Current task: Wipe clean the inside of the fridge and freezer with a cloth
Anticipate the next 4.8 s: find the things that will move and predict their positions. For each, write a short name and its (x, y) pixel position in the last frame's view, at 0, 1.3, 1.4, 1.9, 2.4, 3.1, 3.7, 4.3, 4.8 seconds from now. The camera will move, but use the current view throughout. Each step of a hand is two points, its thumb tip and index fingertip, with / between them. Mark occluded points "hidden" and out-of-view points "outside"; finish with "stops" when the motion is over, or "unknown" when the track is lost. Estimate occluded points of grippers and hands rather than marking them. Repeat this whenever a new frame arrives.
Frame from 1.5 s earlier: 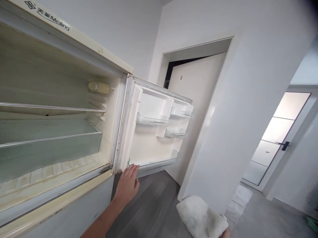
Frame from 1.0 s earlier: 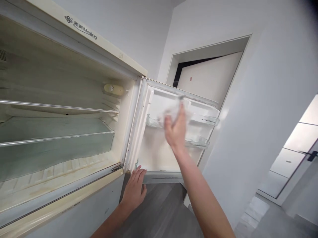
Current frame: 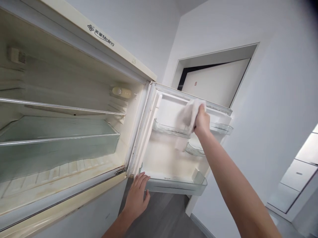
white cleaning cloth: (191, 114) (177, 110) (174, 111) (165, 118) (187, 115) (175, 127) (174, 122) (174, 122) (158, 125)
right hand: (204, 102)/(191, 110) (181, 115)/(173, 108) (178, 116)/(170, 110) (171, 120)/(162, 121) (191, 122)/(188, 121) (176, 124)/(176, 129) (177, 120)/(171, 120) (176, 121)/(172, 120) (159, 121)/(158, 123)

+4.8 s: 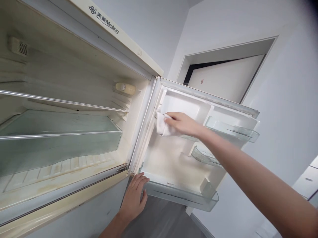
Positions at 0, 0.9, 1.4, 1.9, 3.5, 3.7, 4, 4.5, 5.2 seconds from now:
white cleaning cloth: (164, 124) (182, 134) (176, 127) (173, 138) hidden hidden (228, 95) (271, 110) (287, 138)
fridge door with clear shelves: (191, 143) (190, 143) (191, 144) (193, 147) (192, 151) (192, 151) (193, 153) (190, 148) (190, 148)
left hand: (142, 190)/(149, 180) (142, 189)/(150, 179) (141, 190)/(148, 180) (139, 189)/(146, 181) (138, 189)/(142, 182) stops
right hand: (165, 120)/(164, 121) (182, 133)/(184, 129) (161, 133)/(163, 120) (169, 144)/(159, 133) unknown

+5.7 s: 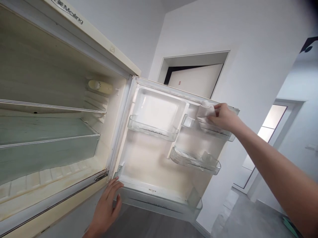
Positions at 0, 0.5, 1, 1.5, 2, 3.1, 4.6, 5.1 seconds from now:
white cleaning cloth: (206, 113) (193, 116) (205, 121) (191, 115) (221, 116) (196, 122) (208, 131) (219, 139)
right hand: (207, 117)/(211, 110) (192, 119)/(186, 117) (209, 128)/(209, 127) (190, 123)/(192, 121) (227, 107)/(225, 115) (186, 121)/(191, 124) (198, 120)/(190, 110) (207, 121)/(194, 116)

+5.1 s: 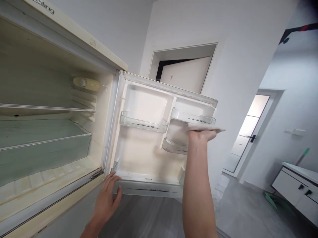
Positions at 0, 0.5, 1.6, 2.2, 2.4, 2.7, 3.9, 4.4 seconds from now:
white cleaning cloth: (204, 128) (175, 124) (187, 134) (181, 133) (179, 133) (170, 131) (180, 150) (253, 145)
right hand: (193, 113)/(182, 109) (179, 122)/(181, 121) (190, 130)/(190, 127) (184, 129)/(181, 126) (181, 128)/(177, 128) (170, 134)/(166, 136) (183, 150)/(177, 149) (246, 150)/(248, 147)

